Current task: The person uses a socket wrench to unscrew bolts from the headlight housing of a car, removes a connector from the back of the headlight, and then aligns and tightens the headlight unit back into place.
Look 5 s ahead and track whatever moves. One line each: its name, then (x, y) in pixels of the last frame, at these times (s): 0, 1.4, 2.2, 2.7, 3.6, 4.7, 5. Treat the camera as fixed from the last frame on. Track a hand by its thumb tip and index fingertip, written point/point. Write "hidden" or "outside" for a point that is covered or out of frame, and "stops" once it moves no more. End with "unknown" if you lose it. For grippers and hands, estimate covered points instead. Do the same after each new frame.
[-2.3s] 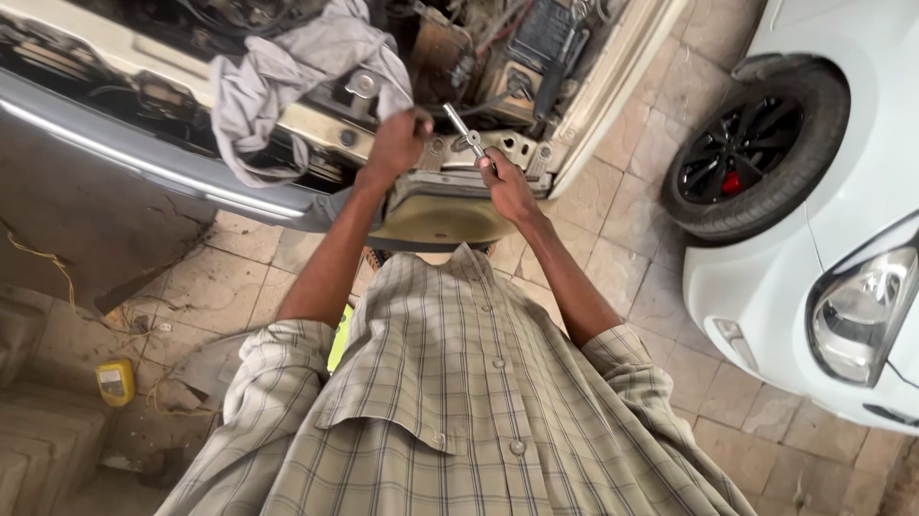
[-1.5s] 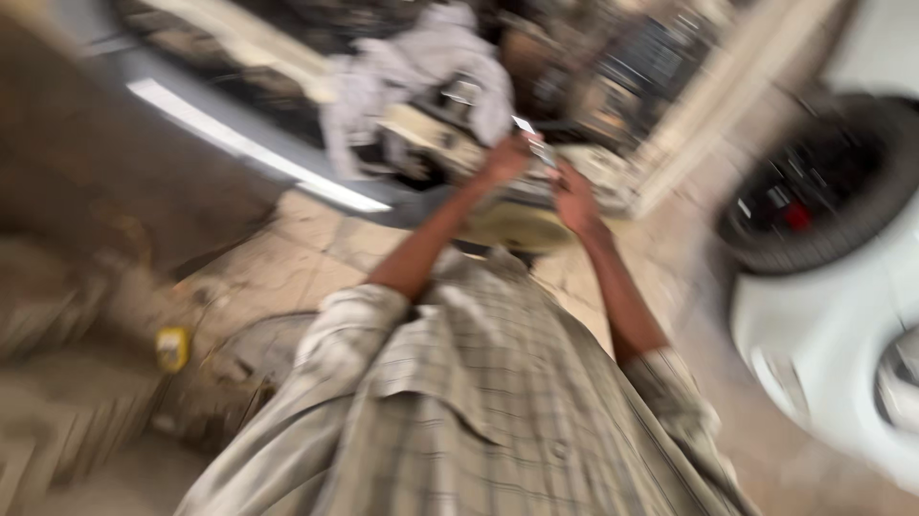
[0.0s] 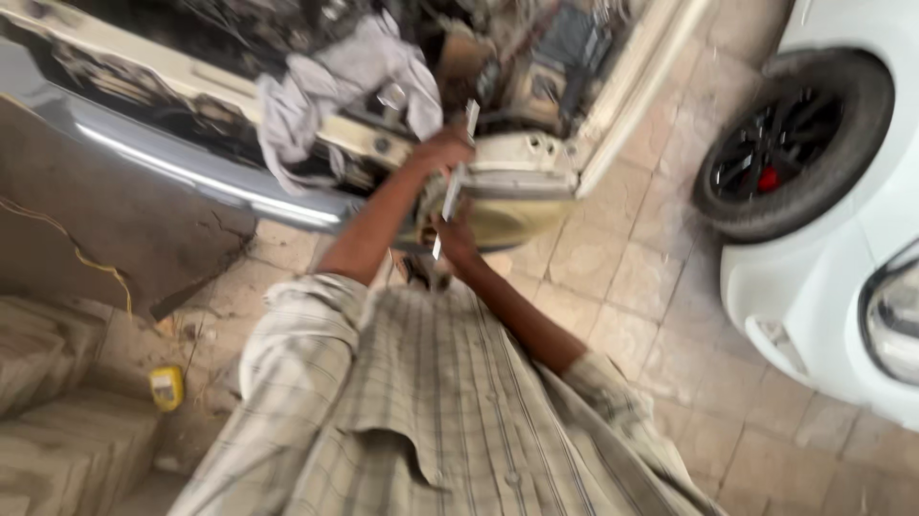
chrome sliding-bar socket wrench: (455, 182) (449, 145) (435, 131) (422, 130) (424, 141) (441, 103) (488, 87)
left hand: (476, 141)/(462, 137) (476, 139)/(471, 149) (490, 134)/(477, 132) (487, 136)/(475, 132) (484, 137)/(480, 129) (483, 129)/(450, 122) (481, 130)/(475, 106)
right hand: (430, 210)/(443, 198) (508, 169)/(506, 165) (500, 137)/(499, 132) (497, 139)/(492, 131) (492, 138)/(487, 128) (488, 155)/(487, 137) (467, 172)/(464, 163)

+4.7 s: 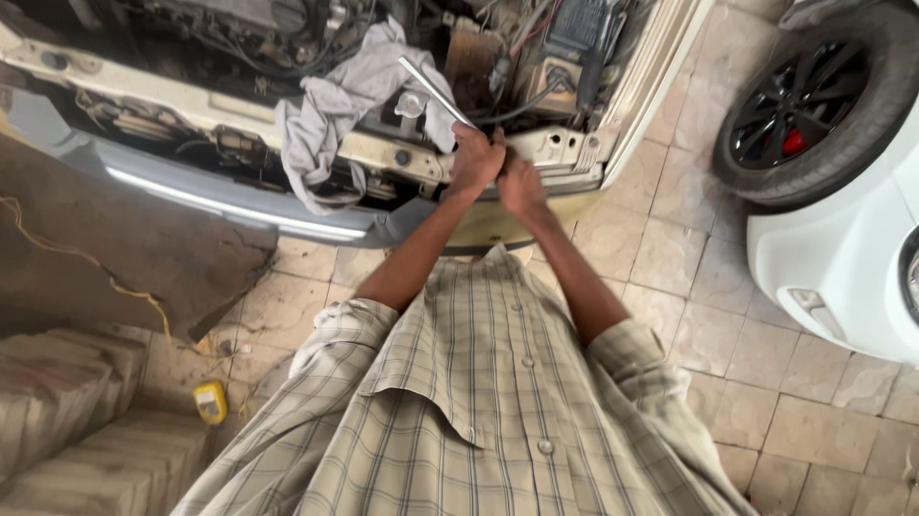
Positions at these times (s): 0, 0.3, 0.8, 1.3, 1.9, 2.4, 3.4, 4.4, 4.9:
chrome sliding-bar socket wrench: (454, 112) (500, 91) (486, 147) (475, 148) (492, 75) (505, 70) (421, 212) (474, 119) (527, 177)
left hand: (498, 134)/(464, 130) (496, 135)/(487, 112) (483, 150)/(481, 153) (470, 162)/(470, 148) (480, 91)/(499, 84) (477, 130)/(498, 103) (544, 157)/(538, 122) (485, 210)/(496, 191) (496, 147)/(484, 115)
right hand: (505, 161)/(503, 142) (485, 179)/(481, 170) (501, 187)/(505, 185) (437, 178)/(422, 183) (514, 64)/(482, 31) (529, 73)/(504, 57) (451, 289)/(441, 289) (495, 97)/(474, 94) (557, 209)/(554, 197)

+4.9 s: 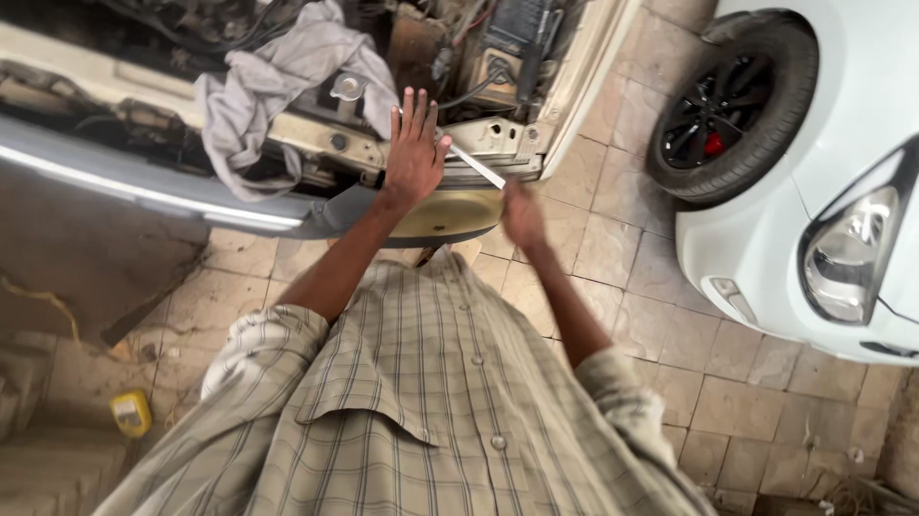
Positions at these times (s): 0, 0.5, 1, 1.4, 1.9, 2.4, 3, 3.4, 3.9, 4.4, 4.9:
chrome sliding-bar socket wrench: (477, 166) (397, 196) (375, 103) (394, 100) (467, 187) (387, 198) (373, 79) (408, 79) (470, 179) (403, 194) (403, 94)
left hand: (445, 136)/(430, 104) (467, 137)/(452, 91) (470, 174)/(463, 149) (423, 186)/(423, 172) (443, 158)/(419, 126) (437, 156)/(430, 122) (434, 171)/(438, 151) (435, 174)/(427, 154) (441, 149)/(423, 113) (452, 151)/(453, 122) (468, 169)/(476, 147)
right hand: (508, 197)/(504, 186) (434, 266)/(424, 253) (429, 102)/(404, 89) (417, 84)/(390, 83) (493, 214)/(496, 196) (373, 275)/(370, 258) (422, 82)/(370, 66) (441, 64)/(401, 49) (500, 206)/(505, 194) (373, 285)/(375, 265) (446, 138)/(438, 124)

